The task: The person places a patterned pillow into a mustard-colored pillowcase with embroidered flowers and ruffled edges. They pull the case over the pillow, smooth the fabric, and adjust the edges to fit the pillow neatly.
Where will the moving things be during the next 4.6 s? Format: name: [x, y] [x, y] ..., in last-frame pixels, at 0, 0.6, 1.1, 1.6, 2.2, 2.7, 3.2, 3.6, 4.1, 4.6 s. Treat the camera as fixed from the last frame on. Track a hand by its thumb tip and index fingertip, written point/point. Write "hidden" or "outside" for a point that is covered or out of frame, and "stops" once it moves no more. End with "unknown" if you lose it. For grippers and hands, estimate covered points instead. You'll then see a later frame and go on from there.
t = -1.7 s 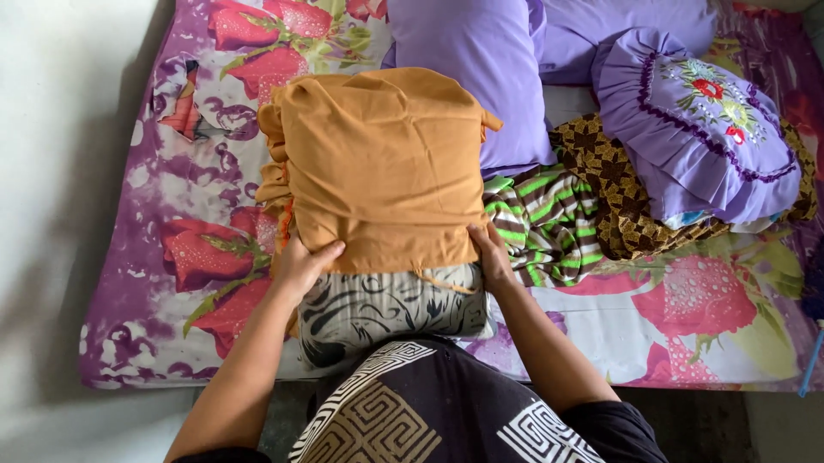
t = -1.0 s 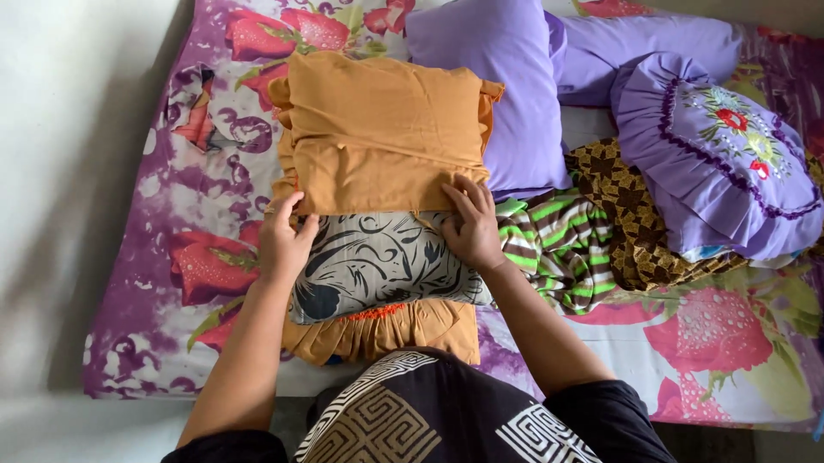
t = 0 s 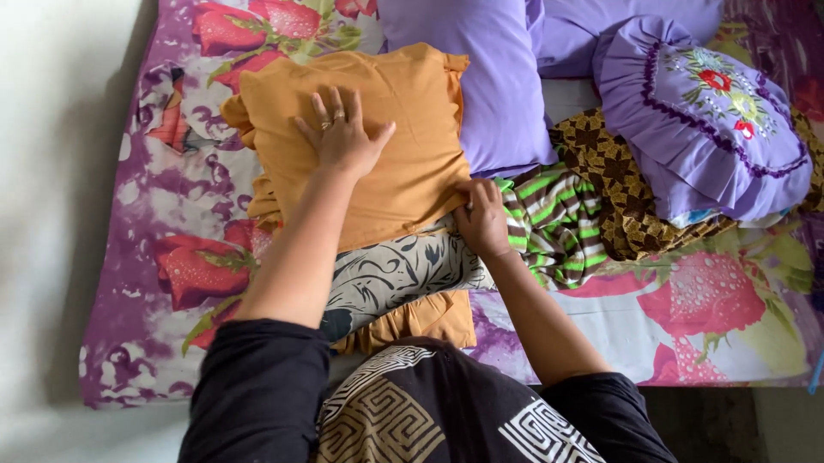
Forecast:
mustard ruffled pillowcase: [367, 152] [373, 145] [370, 150] [359, 148] [356, 156] [362, 149] [345, 162] [347, 159] [363, 200] [367, 225]
grey and black patterned pillow: [393, 270] [404, 263] [401, 272] [389, 276] [361, 291] [360, 273] [359, 291] [383, 281] [398, 343] [407, 365]
left hand: [392, 123]/[351, 88] [372, 113]/[334, 88] [365, 121]/[332, 95] [343, 236]/[320, 199] [285, 250]/[278, 233] [291, 241]/[293, 239] [302, 283]/[300, 267] [345, 242]/[345, 241] [356, 320]/[349, 330] [357, 361]/[351, 368]
right hand: [463, 204]/[459, 186] [473, 210]/[476, 204] [474, 227]/[477, 226] [450, 221]/[441, 217] [393, 312]/[365, 260] [400, 278]/[388, 231] [405, 291]/[378, 250] [420, 221]/[408, 208] [422, 295]/[420, 292] [424, 345]/[427, 339]

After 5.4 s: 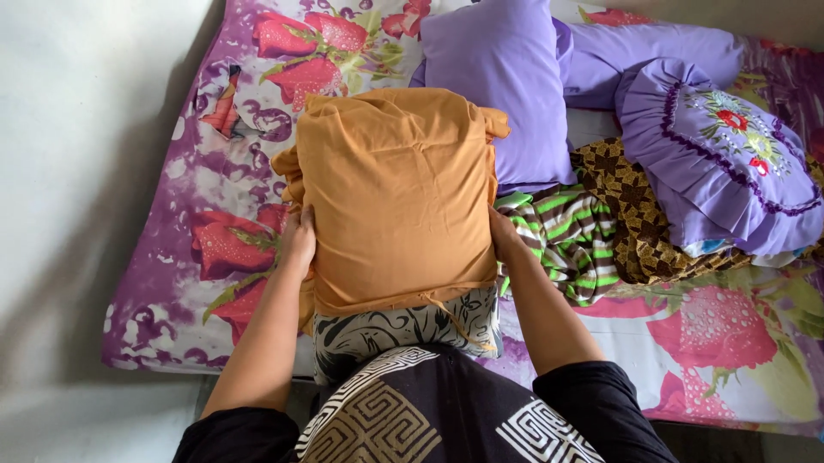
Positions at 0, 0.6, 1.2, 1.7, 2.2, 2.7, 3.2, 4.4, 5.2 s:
mustard ruffled pillowcase: [397, 199] [402, 205] [400, 195] [403, 198] [404, 197] [404, 194] [405, 190] [420, 196] [414, 190]
left hand: [311, 207]/[316, 219] [320, 262]/[330, 268] [338, 225]/[337, 200] [337, 203]/[337, 201] [362, 191]/[362, 177] [394, 184]/[392, 182] [384, 217]/[388, 208] [330, 220]/[331, 209] [344, 218]/[344, 217]
right hand: [481, 194]/[473, 206] [488, 258]/[479, 257] [497, 218]/[492, 183] [488, 202]/[489, 194] [464, 206]/[469, 178] [426, 173]/[425, 169] [462, 200]/[450, 189] [506, 238]/[505, 233] [498, 206]/[490, 193]

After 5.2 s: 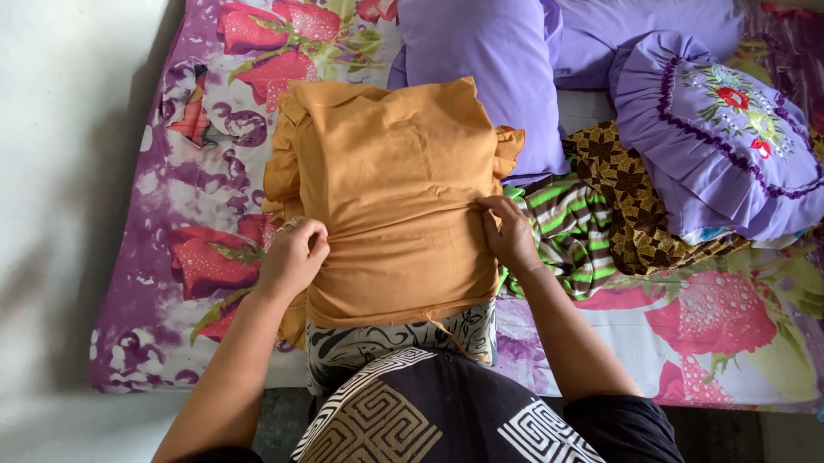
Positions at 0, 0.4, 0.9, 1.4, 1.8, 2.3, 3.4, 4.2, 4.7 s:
left hand: [324, 238]/[324, 236] [304, 186]/[297, 188] [319, 215]/[326, 211] [299, 230]/[298, 229] [330, 226]/[333, 222] [336, 255]/[335, 248] [348, 264]/[351, 254] [302, 230]/[305, 240] [303, 166]/[298, 163]
right hand: [487, 214]/[478, 201] [491, 186]/[488, 183] [492, 197]/[487, 205] [492, 226]/[491, 220] [478, 207]/[473, 198] [474, 237]/[471, 221] [443, 248]/[440, 239] [484, 195]/[484, 189] [489, 243]/[485, 227]

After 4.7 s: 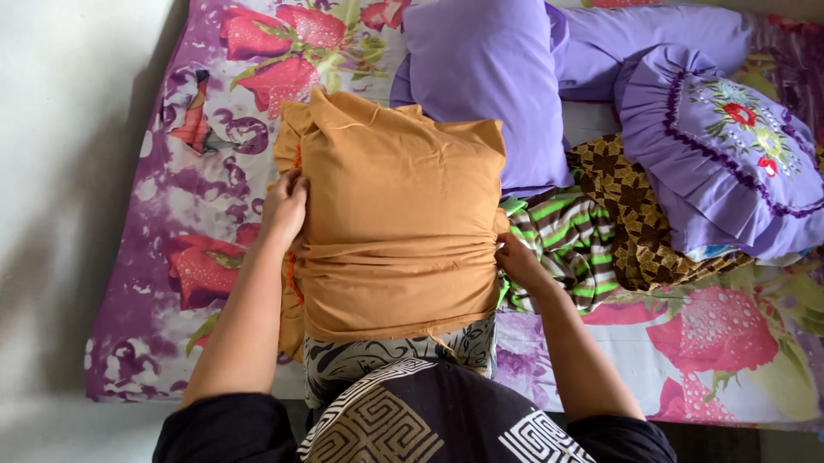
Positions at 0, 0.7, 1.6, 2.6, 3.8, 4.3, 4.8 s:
mustard ruffled pillowcase: [399, 221] [399, 221] [399, 217] [397, 220] [391, 217] [390, 218] [395, 157]
grey and black patterned pillow: [399, 350] [397, 351] [399, 346] [398, 349] [403, 348] [401, 349] [390, 307]
left hand: [306, 178]/[301, 174] [311, 129]/[311, 142] [306, 148]/[305, 166] [306, 252]/[310, 239] [347, 265]/[357, 254] [349, 294]/[341, 274] [362, 189]/[293, 144]
right hand: [494, 256]/[490, 239] [495, 240]/[492, 210] [498, 237]/[489, 206] [492, 245]/[491, 223] [467, 245]/[462, 234] [476, 259]/[483, 237] [470, 164]/[509, 134]

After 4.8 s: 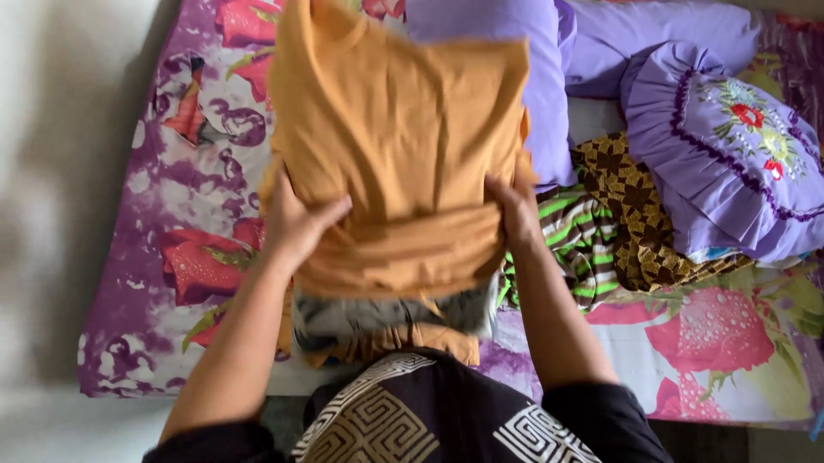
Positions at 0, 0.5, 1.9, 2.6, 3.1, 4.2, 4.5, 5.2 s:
mustard ruffled pillowcase: [399, 161] [382, 126] [393, 148] [400, 128] [399, 120] [401, 159] [399, 163] [399, 186]
grey and black patterned pillow: [393, 315] [391, 253] [378, 275] [409, 241] [409, 228] [479, 267] [481, 270] [470, 279]
left hand: [366, 194]/[293, 146] [382, 207]/[350, 158] [316, 226]/[313, 193] [349, 232]/[344, 214] [327, 197]/[328, 185] [350, 322]/[346, 323] [345, 144]/[349, 129] [387, 163]/[363, 120]
right hand: [476, 170]/[516, 138] [444, 199]/[450, 166] [439, 290]/[459, 239] [496, 224]/[506, 204] [490, 227]/[498, 202] [402, 264]/[386, 255] [391, 268]/[387, 265] [403, 341]/[402, 330]

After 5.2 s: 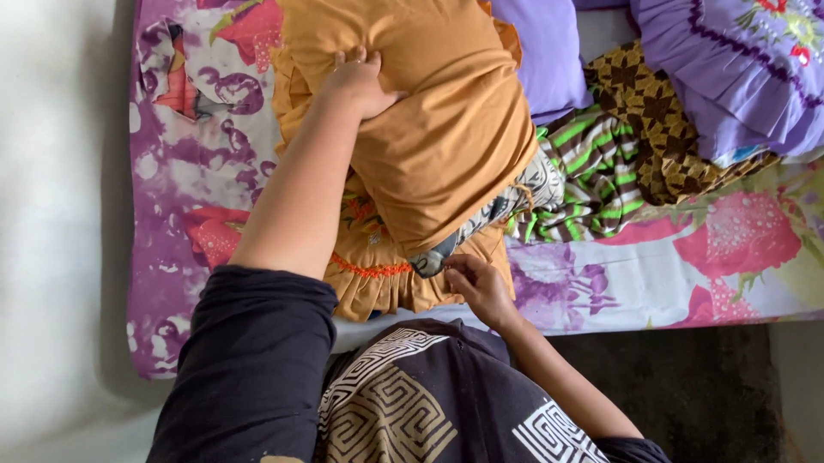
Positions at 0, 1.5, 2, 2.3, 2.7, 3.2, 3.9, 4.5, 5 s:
mustard ruffled pillowcase: [425, 116] [422, 108] [423, 115] [432, 121] [427, 115] [422, 109] [411, 94] [417, 104] [424, 101]
grey and black patterned pillow: [509, 202] [494, 203] [513, 198] [544, 179] [552, 173] [504, 209] [447, 209] [454, 236] [463, 230]
left hand: [409, 92]/[375, 49] [401, 92]/[370, 49] [403, 92]/[370, 49] [406, 92]/[374, 55] [415, 154]/[362, 106] [448, 208]/[376, 190] [374, 156]/[320, 130] [370, 164]/[320, 140] [388, 164]/[352, 124]
right hand: [449, 272]/[444, 263] [416, 259]/[406, 233] [421, 268]/[414, 274] [461, 274]/[455, 285] [466, 263]/[458, 275] [526, 140]/[544, 133] [491, 172]/[491, 153] [494, 215]/[494, 210] [492, 190]/[481, 164]

